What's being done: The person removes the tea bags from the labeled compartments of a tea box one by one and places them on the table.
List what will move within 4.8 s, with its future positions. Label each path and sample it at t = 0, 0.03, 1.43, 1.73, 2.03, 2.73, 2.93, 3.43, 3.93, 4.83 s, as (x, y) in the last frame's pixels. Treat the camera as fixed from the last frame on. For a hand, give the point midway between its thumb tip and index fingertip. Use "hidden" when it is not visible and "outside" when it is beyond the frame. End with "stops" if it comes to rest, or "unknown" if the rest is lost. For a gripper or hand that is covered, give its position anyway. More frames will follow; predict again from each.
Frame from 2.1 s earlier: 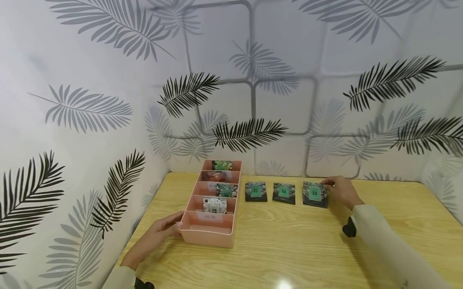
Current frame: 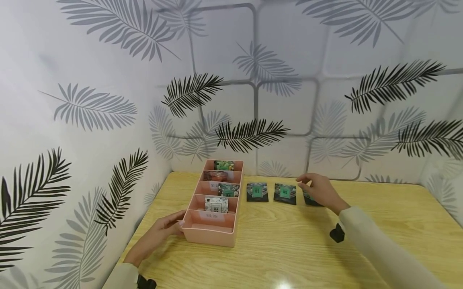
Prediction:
white and black tea bag: (216, 205) (216, 205) (216, 205) (216, 205) (216, 205) (216, 205) (214, 204) (211, 206) (212, 205) (221, 195)
right hand: (293, 179) (292, 179) (248, 185) (241, 187) (232, 192) (226, 200) (225, 199) (220, 198) (219, 196) (229, 183)

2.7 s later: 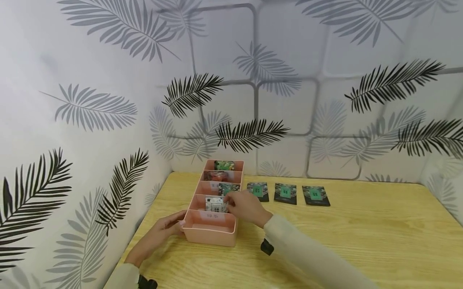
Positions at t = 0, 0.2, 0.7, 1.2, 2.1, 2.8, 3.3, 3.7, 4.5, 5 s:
white and black tea bag: (216, 205) (215, 204) (212, 206) (212, 205) (222, 195) (241, 192) (255, 191) (268, 190) (294, 191) (311, 192)
right hand: (226, 200) (225, 199) (221, 198) (219, 196) (230, 183) (248, 180) (261, 178) (273, 177) (298, 177) (315, 179)

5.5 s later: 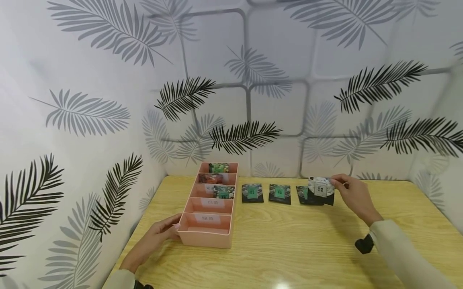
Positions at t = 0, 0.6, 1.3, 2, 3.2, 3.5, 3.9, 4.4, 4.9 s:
white and black tea bag: (320, 191) (336, 193) (339, 195) (339, 196) (336, 201) stops
right hand: (324, 178) (339, 179) (340, 182) (339, 184) (338, 180) (330, 177) (317, 174) (300, 172) (284, 172)

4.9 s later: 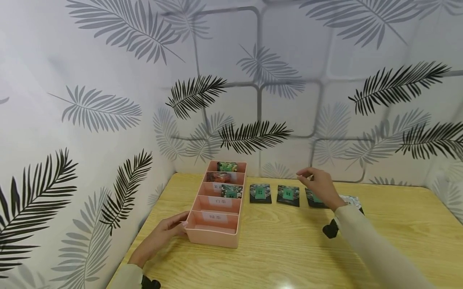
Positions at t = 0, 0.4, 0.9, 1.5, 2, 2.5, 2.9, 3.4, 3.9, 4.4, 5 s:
right hand: (294, 174) (276, 176) (257, 179) (234, 187) (237, 186) (234, 189) (223, 186) (223, 184) (221, 183) (222, 181) (235, 192)

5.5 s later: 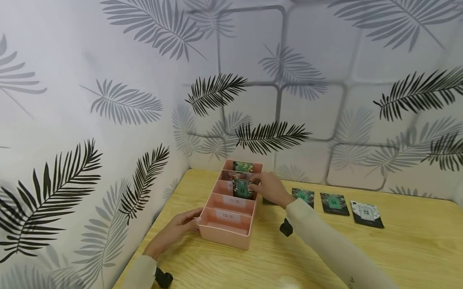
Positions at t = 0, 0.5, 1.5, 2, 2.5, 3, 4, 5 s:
floral tea bag with teal label: (244, 189) (246, 179) (270, 186) (276, 198) (276, 213) (277, 220) stops
right hand: (247, 183) (254, 174) (277, 176) (282, 184) (282, 199) (284, 206) (284, 208) (268, 183)

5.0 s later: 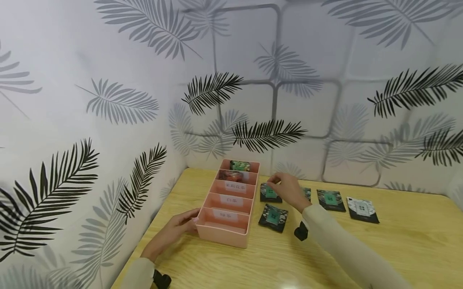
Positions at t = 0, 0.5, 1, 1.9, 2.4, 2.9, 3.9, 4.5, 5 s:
red and black tea bag: (236, 177) (236, 177) (236, 177) (235, 176) (236, 176) (240, 174) (254, 173) (268, 182) (279, 188)
right hand: (265, 181) (247, 173) (243, 173) (240, 175) (242, 174) (246, 169) (262, 163) (275, 172) (285, 177)

